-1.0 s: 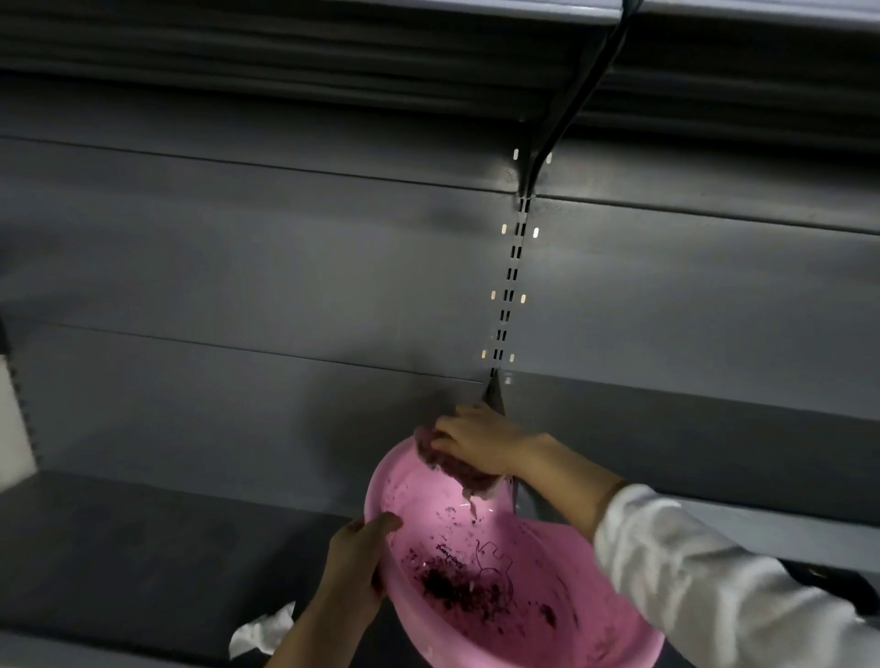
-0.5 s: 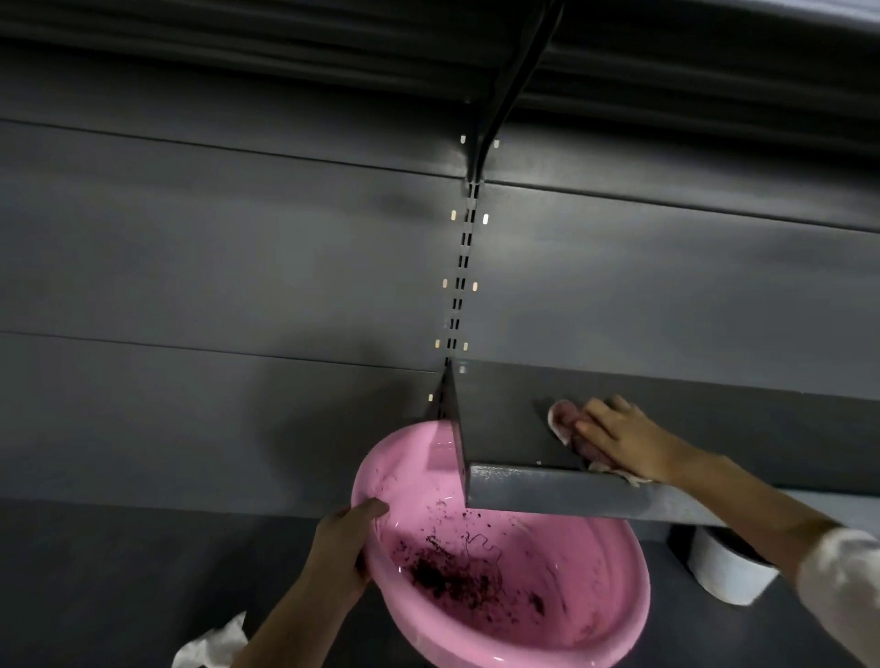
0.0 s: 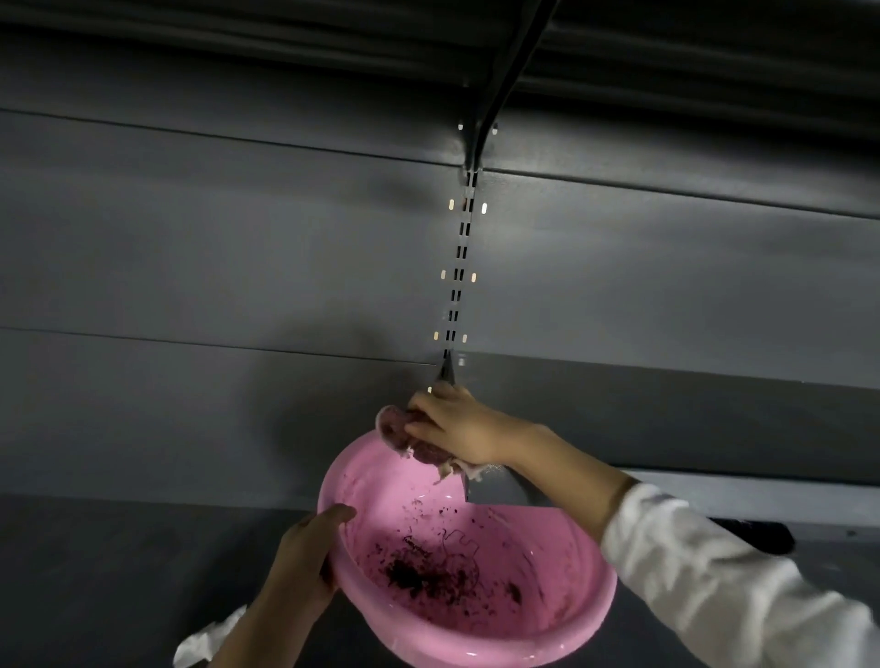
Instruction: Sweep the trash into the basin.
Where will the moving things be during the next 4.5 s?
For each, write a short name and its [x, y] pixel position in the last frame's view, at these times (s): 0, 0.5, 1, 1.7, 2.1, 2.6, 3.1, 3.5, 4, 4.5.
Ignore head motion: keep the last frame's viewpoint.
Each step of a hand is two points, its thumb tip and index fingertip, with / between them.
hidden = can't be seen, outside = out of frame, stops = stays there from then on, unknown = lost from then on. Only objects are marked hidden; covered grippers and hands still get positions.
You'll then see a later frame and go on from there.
pink plastic basin: [465, 554] [511, 558] [474, 559] [479, 539] [455, 546] [373, 560] [372, 562] [371, 570] stops
reddish-pink cleaning cloth: [417, 441] [680, 430] [433, 434] [607, 406] [417, 439] [361, 533] [410, 562] [404, 576] [397, 586] [392, 584]
left hand: [362, 521]/[363, 517] [406, 518]/[404, 514] [374, 526]/[374, 520] [379, 506]/[381, 502] [355, 510]/[355, 507] [274, 564]/[282, 550] [283, 565]/[289, 555] [285, 576]/[290, 562] [279, 571]/[283, 576] [256, 584]/[255, 582]
right hand: [410, 423]/[414, 412] [672, 397]/[672, 403] [430, 415]/[440, 404] [596, 398]/[611, 379] [411, 417]/[416, 417] [338, 493]/[343, 498] [401, 523]/[403, 530] [402, 539]/[406, 544] [397, 562]/[400, 546] [397, 554]/[396, 567]

